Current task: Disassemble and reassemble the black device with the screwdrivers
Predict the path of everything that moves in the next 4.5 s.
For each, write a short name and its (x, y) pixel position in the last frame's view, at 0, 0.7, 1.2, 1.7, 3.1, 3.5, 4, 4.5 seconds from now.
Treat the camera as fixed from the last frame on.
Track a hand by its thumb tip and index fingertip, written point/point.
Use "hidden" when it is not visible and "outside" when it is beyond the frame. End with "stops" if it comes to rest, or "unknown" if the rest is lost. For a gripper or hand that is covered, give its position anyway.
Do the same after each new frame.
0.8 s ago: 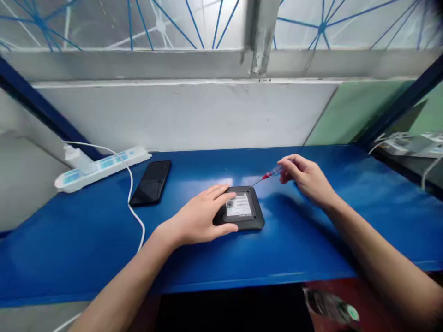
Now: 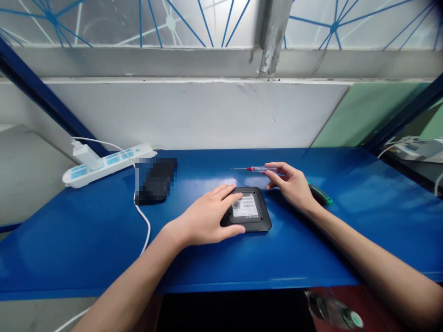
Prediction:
black device with white label: (246, 209) (246, 209) (246, 209) (245, 209) (245, 209) (244, 209) (257, 220) (260, 224)
red and clear screwdriver: (253, 169) (249, 168) (250, 167) (266, 166) (268, 193) (273, 187) (250, 172) (242, 180)
left hand: (242, 230)/(241, 195) (244, 232)/(242, 196) (245, 237)/(243, 196) (242, 235)/(241, 196) (241, 235)/(243, 196) (241, 235)/(242, 196) (255, 249)/(253, 205) (259, 256)/(257, 209)
right hand: (265, 171)/(264, 166) (258, 172)/(257, 167) (262, 169)/(259, 165) (281, 158)/(277, 160) (270, 174)/(262, 174) (273, 171)/(267, 169) (265, 171)/(261, 167) (255, 179)/(251, 175)

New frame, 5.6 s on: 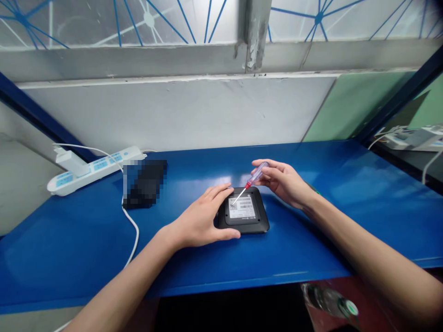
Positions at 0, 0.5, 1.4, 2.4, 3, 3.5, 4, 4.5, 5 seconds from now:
black device with white label: (242, 209) (242, 209) (243, 210) (242, 210) (242, 210) (243, 209) (246, 204) (250, 200) (250, 201)
red and clear screwdriver: (250, 184) (244, 191) (247, 187) (266, 171) (265, 173) (266, 173) (270, 168) (272, 164) (271, 165)
left hand: (240, 236)/(235, 190) (239, 237)/(236, 190) (240, 236)/(235, 190) (238, 240)/(236, 192) (238, 240)/(234, 192) (238, 239)/(236, 191) (244, 233)/(239, 181) (249, 229)/(245, 178) (248, 229)/(245, 182)
right hand: (260, 168)/(253, 164) (254, 177)/(246, 171) (255, 173)/(250, 169) (274, 157)/(273, 146) (272, 161)/(273, 147) (272, 158)/(273, 149) (275, 153)/(278, 142) (282, 152)/(280, 136) (278, 154)/(280, 136)

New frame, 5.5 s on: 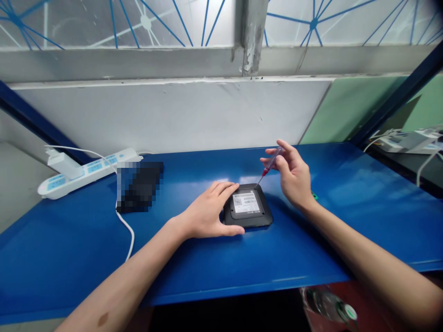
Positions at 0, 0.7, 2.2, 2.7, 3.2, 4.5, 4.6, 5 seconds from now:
black device with white label: (246, 206) (247, 205) (245, 204) (242, 196) stops
red and clear screwdriver: (267, 169) (268, 171) (270, 169) (269, 176) stops
left hand: (245, 234)/(242, 186) (244, 235)/(241, 187) (244, 234)/(239, 186) (241, 222)/(235, 179) (239, 219)/(234, 179) unknown
right hand: (277, 155)/(275, 141) (275, 157)/(279, 139) (271, 158)/(282, 136) (268, 162)/(271, 146) (265, 166)/(268, 148) (274, 158)/(269, 150) stops

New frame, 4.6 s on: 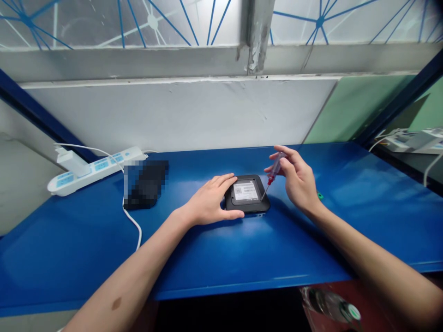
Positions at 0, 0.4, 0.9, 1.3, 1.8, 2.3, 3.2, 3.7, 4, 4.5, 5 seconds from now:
black device with white label: (246, 195) (246, 195) (246, 195) (247, 195) (246, 195) (247, 195) (246, 195) (249, 195) (252, 196) stops
red and clear screwdriver: (272, 177) (272, 178) (272, 179) (273, 179) (272, 178) (272, 178) (271, 179) (258, 178) (256, 180) stops
right hand: (281, 158)/(274, 148) (281, 160)/(274, 147) (277, 159)/(274, 151) (272, 161)/(274, 149) (282, 158)/(274, 145) (275, 159)/(275, 150) (273, 162)/(273, 147) (267, 170)/(271, 152) (263, 173)/(268, 156) (263, 175)/(269, 157) (262, 176)/(266, 158)

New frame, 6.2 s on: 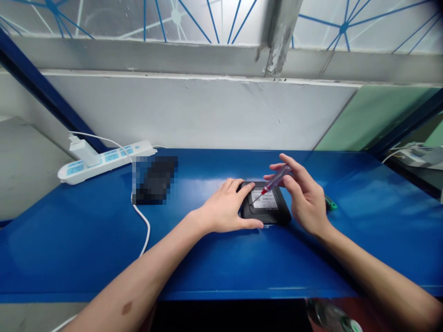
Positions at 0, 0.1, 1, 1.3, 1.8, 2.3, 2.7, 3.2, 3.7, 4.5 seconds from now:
red and clear screwdriver: (268, 187) (268, 187) (267, 186) (268, 187) (268, 187) (268, 186) (267, 186) (268, 187) (269, 188) (289, 171)
right hand: (285, 177)/(281, 156) (283, 179)/(284, 154) (285, 177)/(282, 154) (280, 177)/(280, 157) (281, 180)/(281, 155) (279, 179)/(281, 164) (281, 179)/(280, 160) (281, 178)/(280, 157) (272, 183)/(278, 159) (291, 162)/(302, 146)

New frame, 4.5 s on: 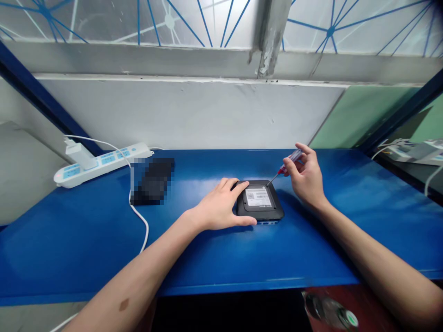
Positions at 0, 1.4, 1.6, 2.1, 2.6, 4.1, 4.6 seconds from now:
right hand: (285, 161)/(294, 145) (294, 155)/(295, 146) (296, 155)/(294, 147) (291, 155)/(298, 155) (293, 155)/(293, 151) (296, 154)/(295, 148) (290, 157)/(293, 143)

